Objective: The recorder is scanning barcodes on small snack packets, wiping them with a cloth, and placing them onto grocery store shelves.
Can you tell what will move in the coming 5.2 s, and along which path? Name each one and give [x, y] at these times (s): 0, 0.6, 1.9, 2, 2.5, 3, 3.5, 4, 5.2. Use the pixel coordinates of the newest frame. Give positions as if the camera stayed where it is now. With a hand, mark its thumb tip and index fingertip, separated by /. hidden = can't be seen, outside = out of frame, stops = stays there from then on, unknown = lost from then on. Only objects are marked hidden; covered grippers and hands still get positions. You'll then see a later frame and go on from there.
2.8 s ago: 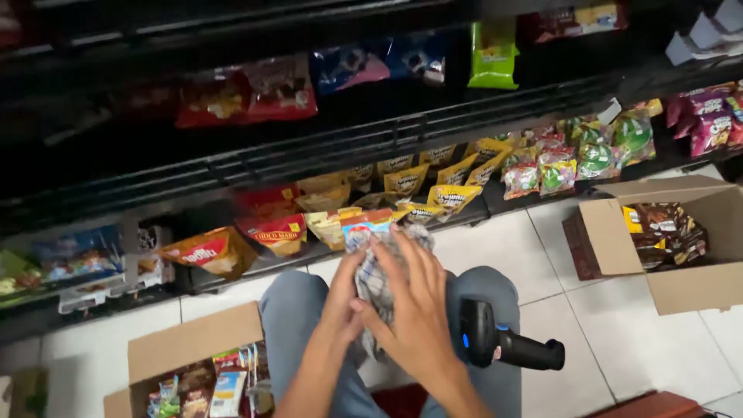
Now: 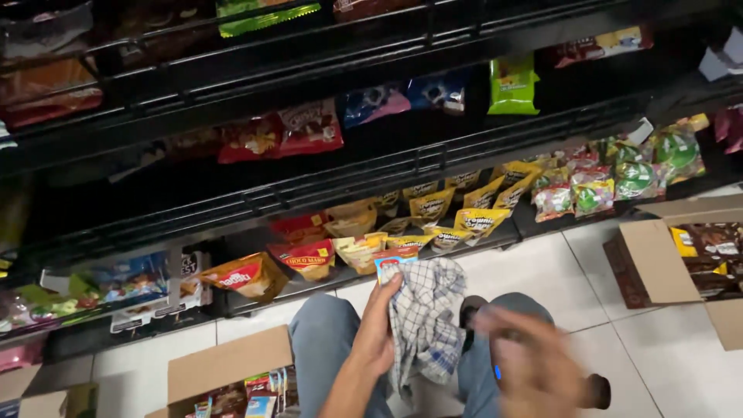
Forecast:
checkered cloth: [427, 316] [408, 297] [406, 290] [410, 292] [413, 287] [409, 286] [427, 327] [417, 277] [376, 335]
brown and blue Malkist packet: [395, 269] [396, 274] [399, 276] [403, 300] [407, 296] [401, 271] [420, 288] [404, 291] [298, 295]
left hand: [396, 278]/[408, 266] [379, 288]/[411, 275] [382, 286]/[410, 274] [390, 291]/[415, 276] [384, 279]/[416, 263] [374, 278]/[411, 266] [410, 286]/[416, 270] [388, 286]/[412, 271] [247, 303]/[285, 256]

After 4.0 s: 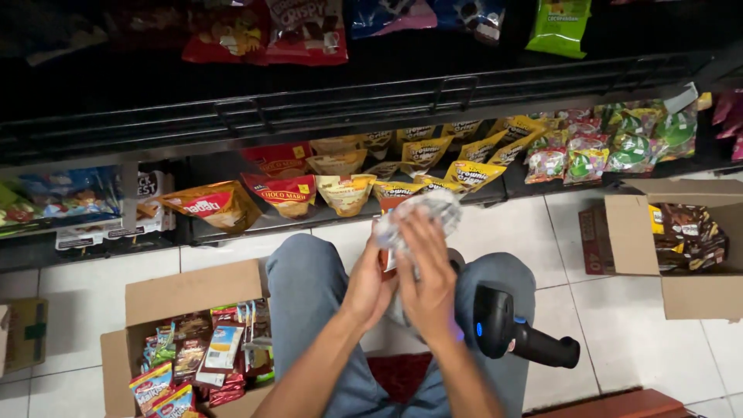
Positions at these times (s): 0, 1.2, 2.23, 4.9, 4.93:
checkered cloth: [418, 226] [313, 311] stops
black barcode scanner: [517, 332] [517, 332] [470, 321] hidden hidden
brown and blue Malkist packet: [391, 238] [280, 229] [394, 229] outside outside
left hand: [375, 231]/[403, 218] [218, 231]/[268, 181] [361, 215]/[410, 203] outside outside
right hand: [403, 249]/[399, 219] [367, 371]/[379, 316] [463, 353]/[456, 324] unknown

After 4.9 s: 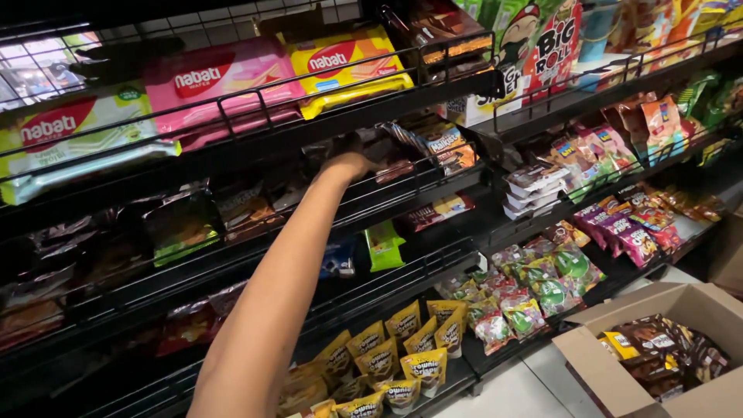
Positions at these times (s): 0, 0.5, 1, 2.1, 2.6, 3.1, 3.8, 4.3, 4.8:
left hand: [386, 171]/[360, 136] [369, 157]/[344, 148] [191, 403]/[161, 361] outside outside outside outside outside outside

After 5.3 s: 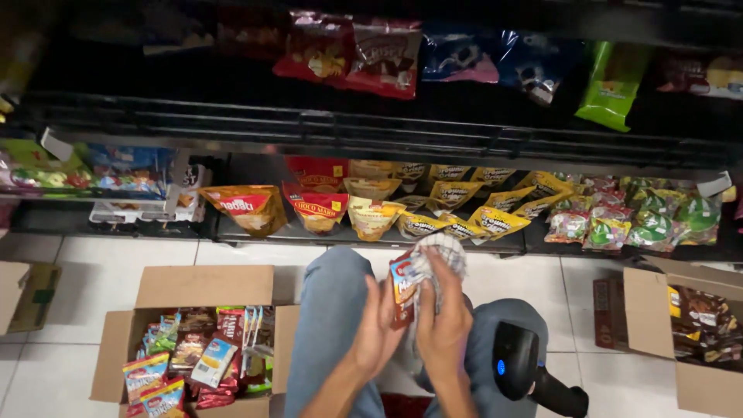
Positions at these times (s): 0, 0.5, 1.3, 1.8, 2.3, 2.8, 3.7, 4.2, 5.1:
checkered cloth: [437, 267] [427, 273] [422, 286] [438, 292] [426, 299] [452, 285] [443, 287] [418, 293] [376, 310]
brown and blue Malkist packet: [404, 286] [403, 297] [381, 259] [390, 269] [390, 274] [412, 286] [419, 271] [393, 265] [289, 245]
left hand: [364, 277]/[412, 259] [372, 277]/[416, 268] [328, 254]/[393, 234] [385, 268]/[388, 247] [381, 267]/[385, 241] [389, 280]/[409, 268] [384, 275]/[418, 257] [359, 266]/[398, 251] [267, 252]/[294, 223]
right hand: [423, 284]/[428, 258] [422, 284]/[422, 264] [397, 309]/[392, 292] [437, 290]/[439, 275] [430, 312]/[427, 298] [438, 292]/[441, 277] [427, 299]/[428, 282] [402, 314]/[400, 298] [354, 309]/[363, 291]

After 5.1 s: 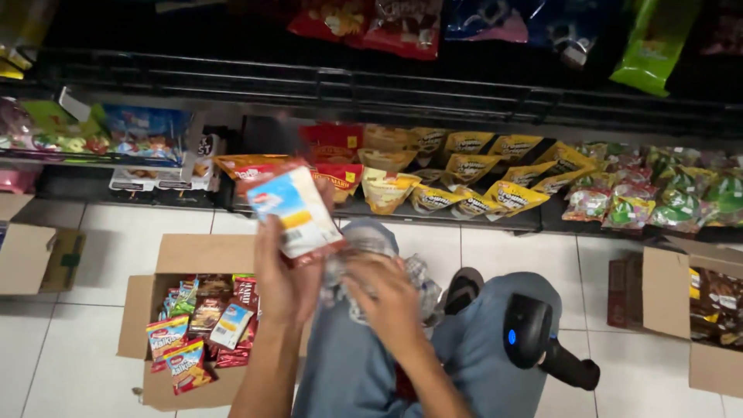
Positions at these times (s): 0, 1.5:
checkered cloth: [383, 279] [352, 260]
black barcode scanner: [543, 343] [470, 301]
brown and blue Malkist packet: [294, 211] [438, 209]
left hand: [270, 218]/[298, 189] [406, 192]/[450, 184]
right hand: [361, 278]/[370, 260] [451, 323]/[453, 315]

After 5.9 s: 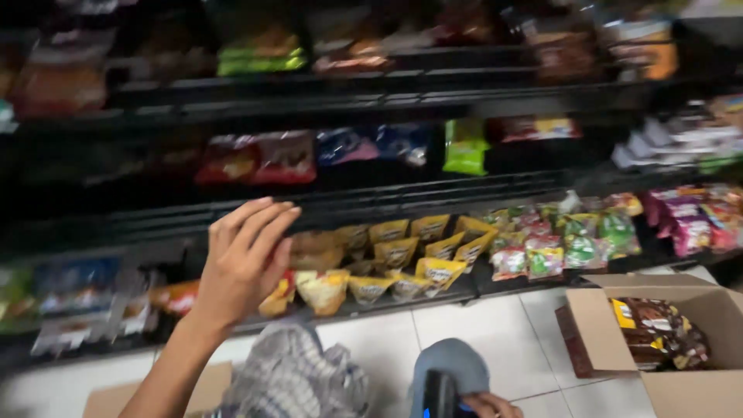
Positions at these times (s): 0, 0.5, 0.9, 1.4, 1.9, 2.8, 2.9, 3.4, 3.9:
checkered cloth: [296, 377] [296, 377] [296, 377] [297, 380] [340, 385] [367, 314] [352, 319] [348, 324] [355, 313]
black barcode scanner: [443, 397] [463, 399] stops
brown and blue Malkist packet: hidden outside outside outside [211, 336] [345, 336] [339, 331] [353, 329] [337, 334]
left hand: [285, 243]/[291, 211] outside outside outside [191, 348]/[208, 320] [329, 330]/[360, 310] [332, 335]/[360, 317] [330, 331]/[363, 313] [313, 323]/[358, 302]
right hand: [473, 409]/[469, 397] [500, 401]/[489, 368] outside/[274, 357] [307, 395]/[278, 371] [355, 365]/[351, 338] [344, 344]/[345, 318] [349, 335]/[349, 311] [336, 345]/[339, 312] [351, 331]/[356, 301]

